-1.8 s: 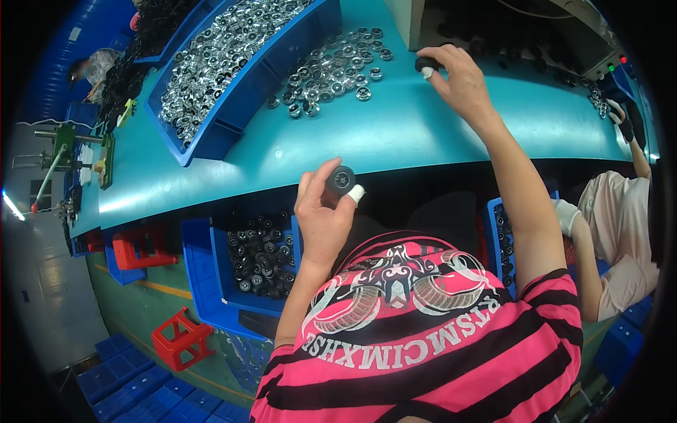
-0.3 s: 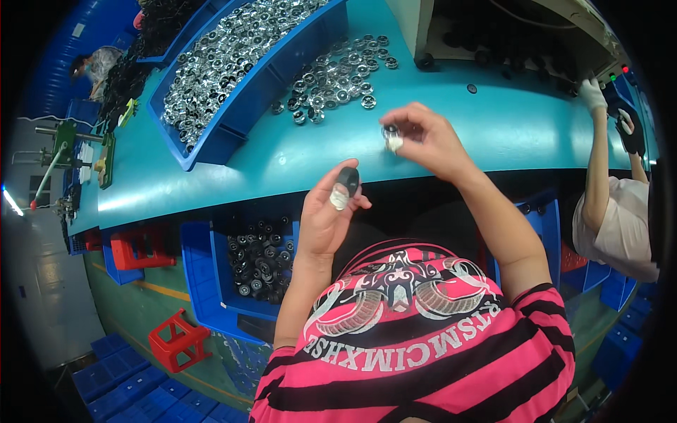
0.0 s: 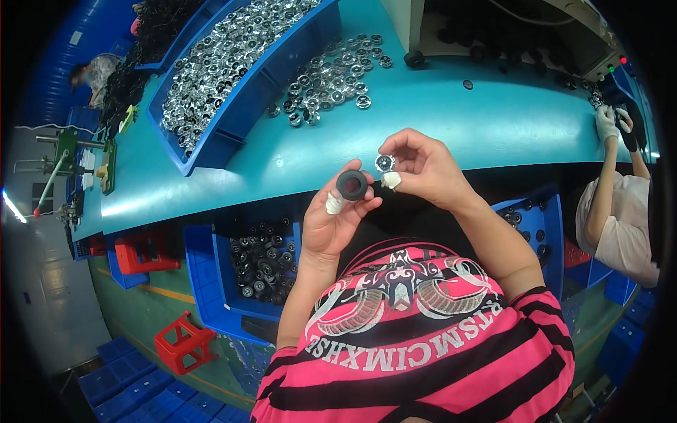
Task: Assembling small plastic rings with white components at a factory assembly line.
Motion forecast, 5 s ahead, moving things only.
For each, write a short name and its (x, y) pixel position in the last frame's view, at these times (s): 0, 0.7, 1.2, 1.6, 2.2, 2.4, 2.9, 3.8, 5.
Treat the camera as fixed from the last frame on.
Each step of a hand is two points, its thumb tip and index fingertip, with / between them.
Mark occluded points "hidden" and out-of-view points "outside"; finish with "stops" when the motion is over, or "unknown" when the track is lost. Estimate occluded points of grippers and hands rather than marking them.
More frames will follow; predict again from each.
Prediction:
chrome wheel hub: (385, 163) (373, 185) (380, 170) (365, 185) (348, 190) (352, 193) (346, 190) (359, 189) (357, 186)
left hand: (333, 193)/(355, 162) (354, 193)/(357, 162) (345, 190)/(357, 162) (351, 192)/(358, 165) (351, 189)/(352, 168) (355, 193)/(353, 174) (348, 190)/(346, 171) (365, 199)/(354, 167) (372, 199)/(354, 166)
right hand: (385, 181)/(379, 154) (379, 192)/(376, 172) (383, 187)/(385, 168) (378, 197)/(378, 187) (376, 193)/(373, 165) (367, 206)/(356, 182) (359, 204)/(346, 184) (373, 191)/(360, 174) (376, 182)/(360, 171)

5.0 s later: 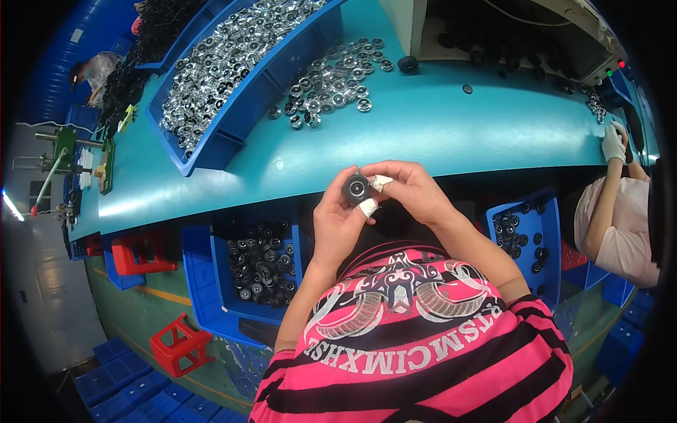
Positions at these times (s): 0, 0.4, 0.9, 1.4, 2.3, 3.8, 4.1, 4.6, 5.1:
black rubber tire: (408, 65) (408, 65) (408, 65) (408, 65) (365, 165) (351, 201) (359, 206) (357, 200) (357, 194)
chrome wheel hub: (364, 105) (364, 105) (364, 105) (364, 105) (364, 105) (365, 201) (374, 207) (369, 199) (369, 197)
left hand: (373, 201)/(354, 168) (373, 210)/(364, 175) (366, 206)/(362, 173) (368, 213)/(357, 184) (360, 220)/(347, 183) (367, 212)/(353, 186) (374, 219)/(359, 186) (375, 214)/(357, 177) (369, 209)/(357, 177)
right hand: (377, 185)/(361, 174) (369, 196)/(365, 183) (370, 196)/(369, 180) (367, 190)/(355, 185) (376, 170)/(368, 151) (371, 213)/(364, 192) (375, 209)/(360, 194) (374, 206)/(361, 185) (376, 208)/(371, 187)

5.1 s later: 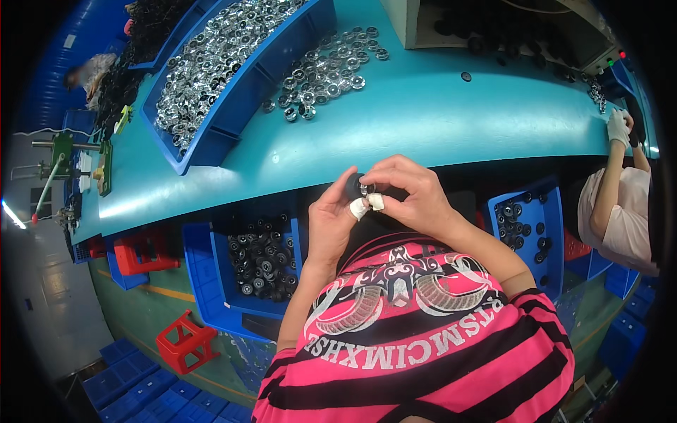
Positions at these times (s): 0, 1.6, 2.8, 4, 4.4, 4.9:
black rubber tire: (354, 187) (347, 192) (357, 182) (363, 193) (358, 193) (365, 215)
chrome wheel hub: (366, 189) (349, 194) (359, 183) (364, 193) hidden hidden
left hand: (367, 201)/(354, 169) (350, 191)/(353, 178) (365, 197)/(357, 164) (351, 193)/(352, 172) (365, 205)/(358, 183) (373, 225)/(367, 201)
right hand: (374, 200)/(368, 179) (365, 199)/(354, 185) (372, 182)/(360, 166) (376, 187)/(363, 160) (368, 191)/(356, 170) (373, 205)/(362, 186)

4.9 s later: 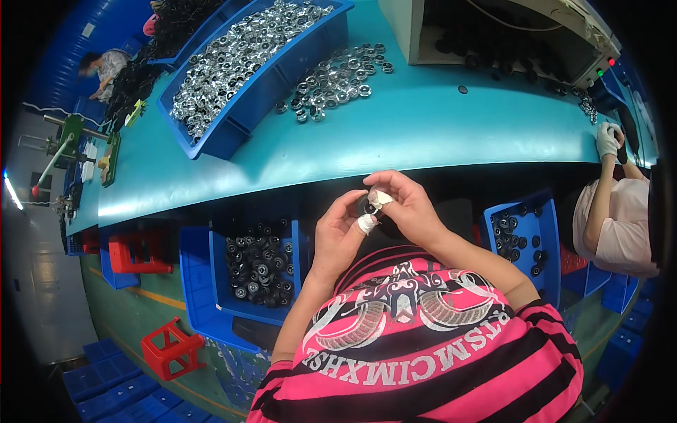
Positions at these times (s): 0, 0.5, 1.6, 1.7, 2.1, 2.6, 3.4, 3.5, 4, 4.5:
black rubber tire: (366, 205) (381, 220) (376, 224) (371, 227) (362, 228) (283, 246) hidden hidden hidden hidden
black rubber tire: hidden hidden hidden hidden hidden hidden (412, 129) (395, 160) (361, 196) (358, 203)
chrome wheel hub: hidden hidden (377, 224) (375, 226) (362, 228) (283, 246) hidden hidden hidden hidden
left hand: (373, 220)/(368, 197) (381, 233)/(380, 208) (383, 238)/(372, 213) (382, 238)/(368, 214) (368, 234)/(358, 216) (294, 251)/(280, 235) (371, 192)/(379, 175) (363, 171)/(381, 156) (340, 195)/(359, 175) (337, 200)/(356, 182)
right hand: (373, 201)/(364, 183) (390, 223)/(384, 204) (385, 219)/(374, 210) (383, 222)/(371, 213) (376, 228)/(363, 220) (426, 160)/(421, 149) (416, 144)/(416, 115) (402, 176)/(397, 145) (389, 79)/(379, 59) (402, 108)/(397, 97)

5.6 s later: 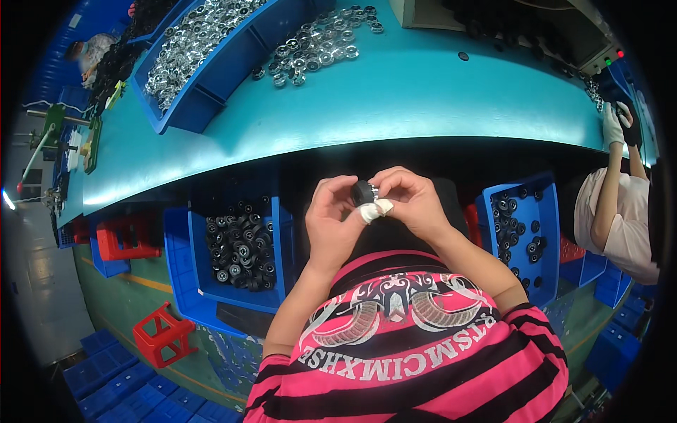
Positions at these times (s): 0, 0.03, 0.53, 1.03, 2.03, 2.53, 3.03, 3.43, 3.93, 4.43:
black rubber tire: (363, 194) (363, 194) (362, 194) (363, 185) (358, 189) (357, 189) (356, 188) (362, 184) (277, 206) (349, 198)
chrome wheel hub: (374, 194) (376, 194) (375, 193) (369, 189) (359, 191) (355, 188) (357, 190) (362, 185) (356, 192) (350, 200)
left hand: (374, 207)/(355, 180) (378, 208)/(356, 181) (379, 207)/(359, 180) (371, 201)/(362, 171) (362, 189)/(360, 173) (356, 185)/(358, 172) (361, 189)/(358, 170) (372, 198)/(358, 166) (287, 208)/(285, 194) (339, 196)/(346, 184)
right hand: (377, 207)/(380, 197) (377, 207)/(380, 197) (380, 206)/(381, 193) (380, 201)/(381, 191) (370, 206)/(363, 181) (371, 202)/(362, 180) (372, 200)/(361, 180) (379, 194)/(366, 177) (454, 113)/(444, 97) (360, 203)/(353, 184)

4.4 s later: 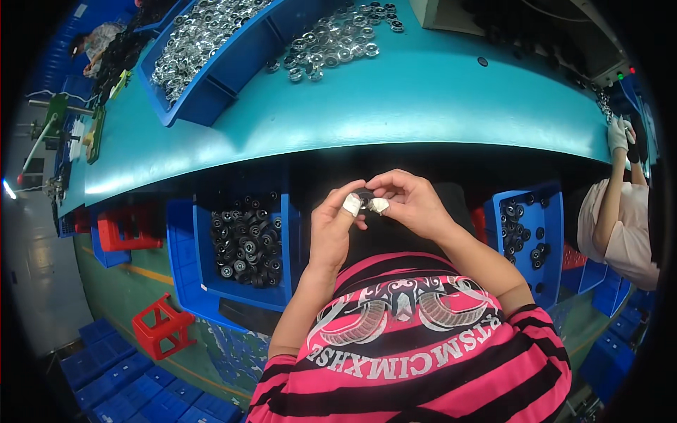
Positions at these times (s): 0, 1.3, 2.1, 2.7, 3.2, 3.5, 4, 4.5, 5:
black rubber tire: hidden hidden hidden (385, 182) (362, 199) (360, 197) (364, 194) (369, 195) (369, 198)
chrome wheel hub: (397, 26) (397, 26) (397, 26) (397, 26) (402, 37) (405, 44) (406, 174) (407, 188) (400, 195)
left hand: (354, 198)/(360, 185) (367, 212)/(358, 187) (246, 233)/(233, 220) (363, 175)/(385, 158) (330, 182)/(363, 179) (329, 181)/(362, 175) (334, 182)/(368, 171) (372, 205)/(369, 174) (378, 211)/(364, 182)
right hand: (374, 206)/(368, 186) (379, 203)/(364, 194) (499, 54)/(508, 40) (395, 189)/(388, 156) (392, 39)/(386, 17) (401, 48)/(396, 39) (408, 189)/(406, 164) (407, 201)/(408, 178) (401, 208)/(401, 184)

